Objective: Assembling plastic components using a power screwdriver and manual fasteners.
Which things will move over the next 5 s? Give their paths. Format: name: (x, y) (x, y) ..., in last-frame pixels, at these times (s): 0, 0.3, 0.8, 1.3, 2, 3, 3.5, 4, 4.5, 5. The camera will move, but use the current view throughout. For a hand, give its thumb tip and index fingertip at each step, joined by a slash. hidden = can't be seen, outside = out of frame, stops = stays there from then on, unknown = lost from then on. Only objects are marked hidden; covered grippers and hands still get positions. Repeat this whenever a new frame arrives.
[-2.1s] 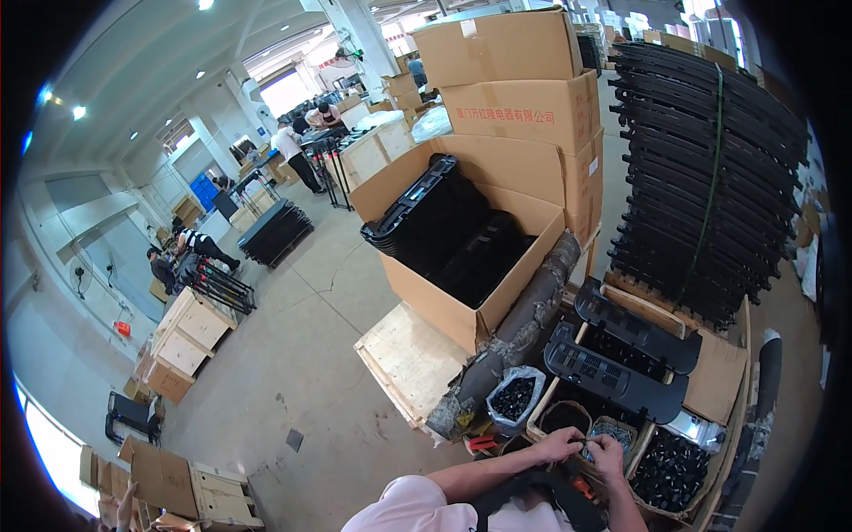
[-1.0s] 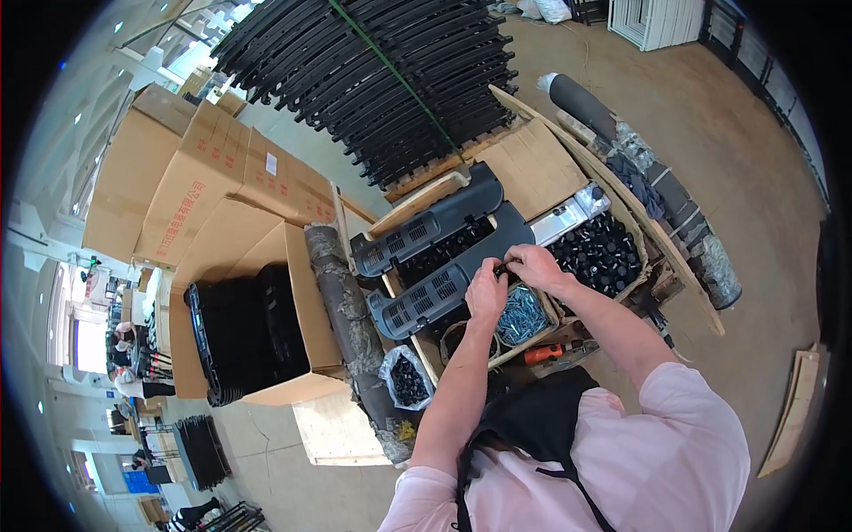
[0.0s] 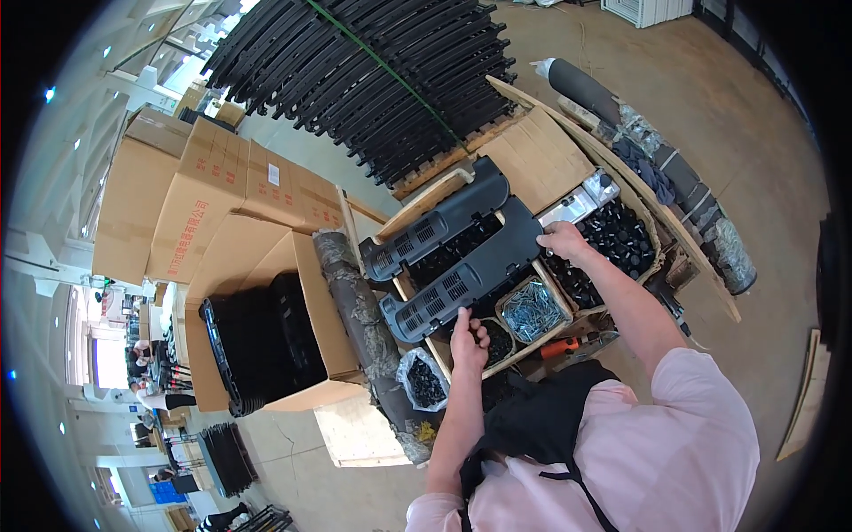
black vented plastic cover: (469, 278) (470, 286) (473, 292) (472, 296) (468, 304) (479, 303) stops
left hand: (464, 310)/(475, 314) (460, 318)/(470, 321) (464, 326)/(475, 327) (466, 328)/(476, 331) (473, 326)/(473, 317) (458, 308)/(448, 297) (412, 272)/(404, 261) (409, 276)/(395, 261) (437, 257)/(444, 257) (473, 254)/(468, 256)
right hand: (540, 240)/(544, 234) (543, 261)/(538, 248) (541, 294)/(528, 279) (533, 285)/(532, 276) (468, 286)/(469, 289) (464, 298)/(465, 294) (417, 262)/(418, 260) (419, 254)/(417, 251) (440, 236)/(434, 234) (467, 239)/(461, 237)

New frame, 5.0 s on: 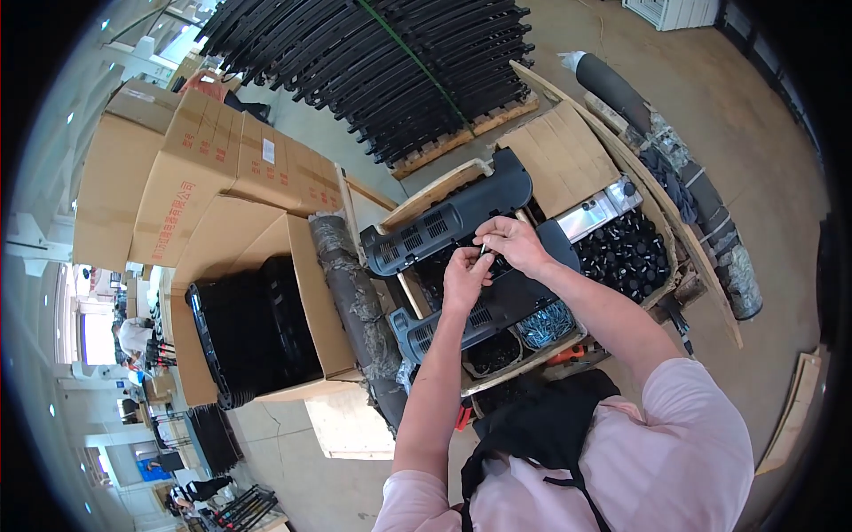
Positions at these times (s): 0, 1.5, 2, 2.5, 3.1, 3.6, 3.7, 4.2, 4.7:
left hand: (491, 255)/(484, 255) (498, 227)/(491, 212) (478, 234)/(465, 210) (501, 355)/(495, 351) (514, 343)/(501, 324) (505, 345)/(498, 332) (504, 342)/(500, 334) (491, 313)/(498, 320) (504, 323)/(512, 330)
right hand: (486, 238)/(480, 235) (505, 216)/(506, 213) (514, 220)/(511, 215) (568, 302)/(565, 298) (586, 356)/(585, 351) (592, 356)/(591, 349) (594, 357)/(595, 349) (598, 346)/(597, 342) (588, 340)/(586, 348)

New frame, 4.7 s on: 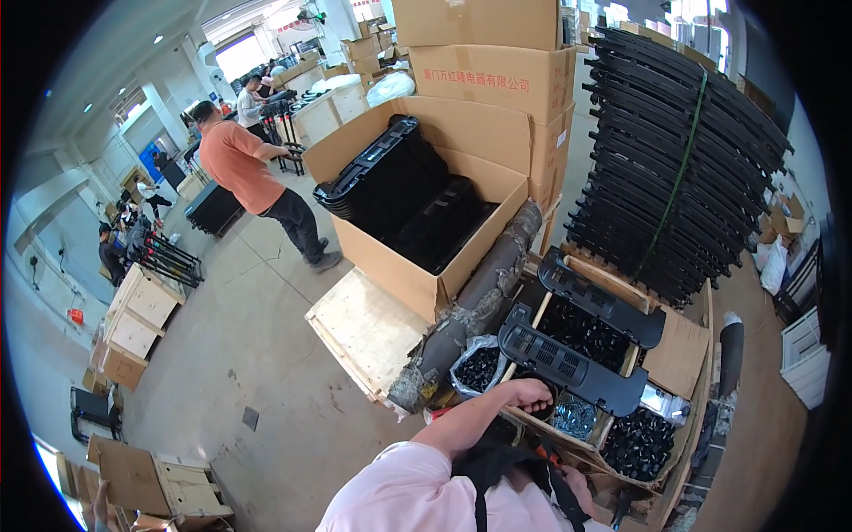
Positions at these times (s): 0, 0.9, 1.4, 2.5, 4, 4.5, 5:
orange power screwdriver: (551, 458) (543, 462) (541, 462) (565, 490) (655, 440) (667, 435) (653, 421)
left hand: (552, 396)/(550, 404) (482, 435)/(489, 435) (492, 434)/(499, 440) (528, 417)/(531, 428) (596, 395)/(607, 403) (589, 414)/(583, 423) (592, 405)/(582, 416)
right hand: (565, 468)/(558, 471) (554, 474)/(548, 473) (539, 447)/(531, 449) (546, 482)/(578, 464) (641, 437)/(660, 415) (648, 431)/(665, 412) (634, 419)/(649, 401)

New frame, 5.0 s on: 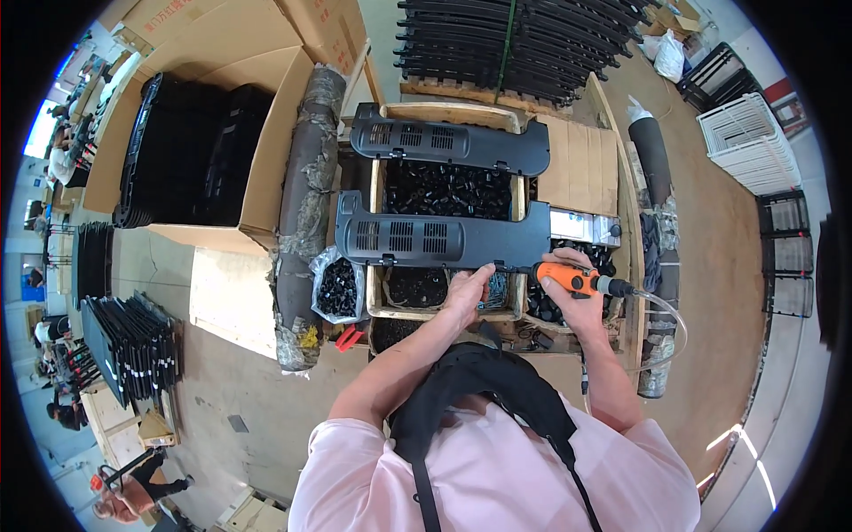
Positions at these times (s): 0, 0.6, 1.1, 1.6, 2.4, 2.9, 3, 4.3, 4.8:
orange power screwdriver: (571, 278) (566, 273) (551, 276) (548, 271) (571, 277) (563, 283) (564, 284) (551, 297) (552, 274)
left hand: (491, 263)/(486, 279) (494, 265)/(486, 283) (493, 265)/(483, 284) (494, 263)/(484, 280) (483, 274)/(492, 281) (480, 276)/(487, 276) (480, 276)/(486, 276) (473, 274)/(491, 280) (462, 257)/(467, 271)
right hand: (546, 282)/(557, 253) (539, 277)/(549, 250) (526, 281)/(529, 256) (524, 279)/(526, 256) (548, 283)/(555, 249) (543, 290)/(550, 258) (543, 290)/(551, 259) (526, 300)/(538, 270) (528, 280)/(539, 251)

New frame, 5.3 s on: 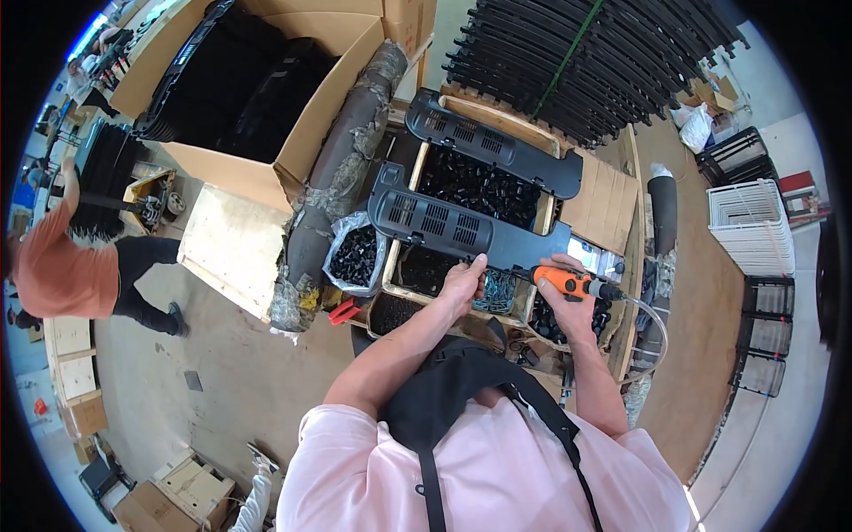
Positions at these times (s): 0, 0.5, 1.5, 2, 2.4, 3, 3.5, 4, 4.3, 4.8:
orange power screwdriver: (566, 281) (551, 272) (556, 262) (562, 273) (545, 276) (522, 274) (515, 282) (509, 288) (500, 277) (487, 250)
left hand: (484, 256)/(483, 272) (483, 254)/(483, 272) (489, 253)/(489, 272) (473, 268)/(482, 276) (467, 272)/(476, 269) (442, 257)/(454, 267) (437, 255)/(449, 261) (443, 261)/(455, 269) (432, 257)/(455, 269) (420, 231)/(441, 257)
right hand: (541, 283)/(553, 258) (527, 279)/(532, 256) (533, 270)/(540, 245) (539, 274)/(549, 245) (522, 278)/(532, 249) (500, 278)/(510, 248) (492, 282)/(506, 253) (482, 290)/(498, 260) (472, 279)/(489, 249) (458, 252)/(473, 224)

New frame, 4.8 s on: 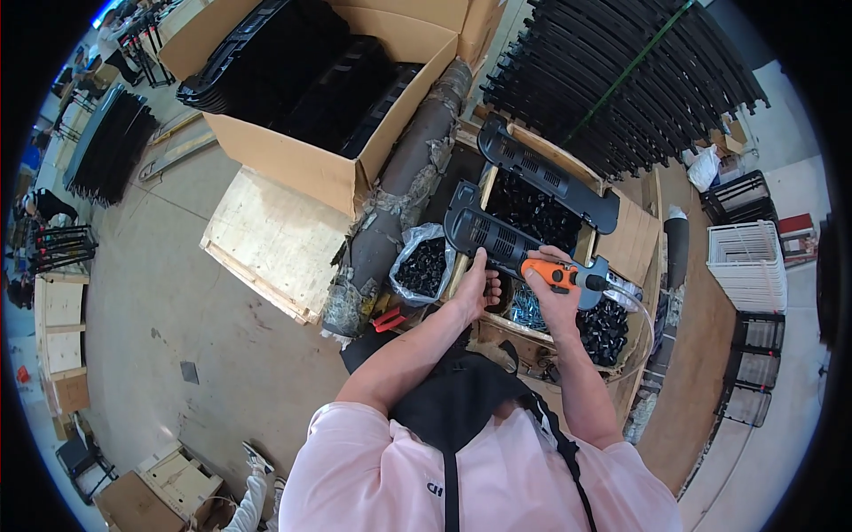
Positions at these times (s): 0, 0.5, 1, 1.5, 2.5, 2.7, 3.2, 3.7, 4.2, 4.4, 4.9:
orange power screwdriver: (555, 274) (544, 269) (535, 269) (539, 261) (575, 272) (573, 277) (564, 283) (565, 281) (560, 280) (553, 273) (540, 261)
left hand: (479, 249)/(495, 275) (484, 252)/(495, 274) (485, 253)/(494, 276) (491, 250)/(500, 272) (501, 279)/(509, 282) (491, 273)/(499, 275) (484, 267)/(494, 269) (482, 272)/(494, 270) (483, 265)/(498, 271) (484, 268)/(500, 273) (495, 268)/(499, 277)
right hand: (530, 273)/(544, 249) (521, 270)/(531, 247) (512, 273)/(516, 252) (519, 269)/(525, 243) (557, 273)/(564, 246) (556, 277)/(564, 250) (544, 283)/(554, 256) (546, 284)/(555, 256) (539, 281)/(549, 254) (529, 274)/(541, 248) (517, 265)/(529, 239)

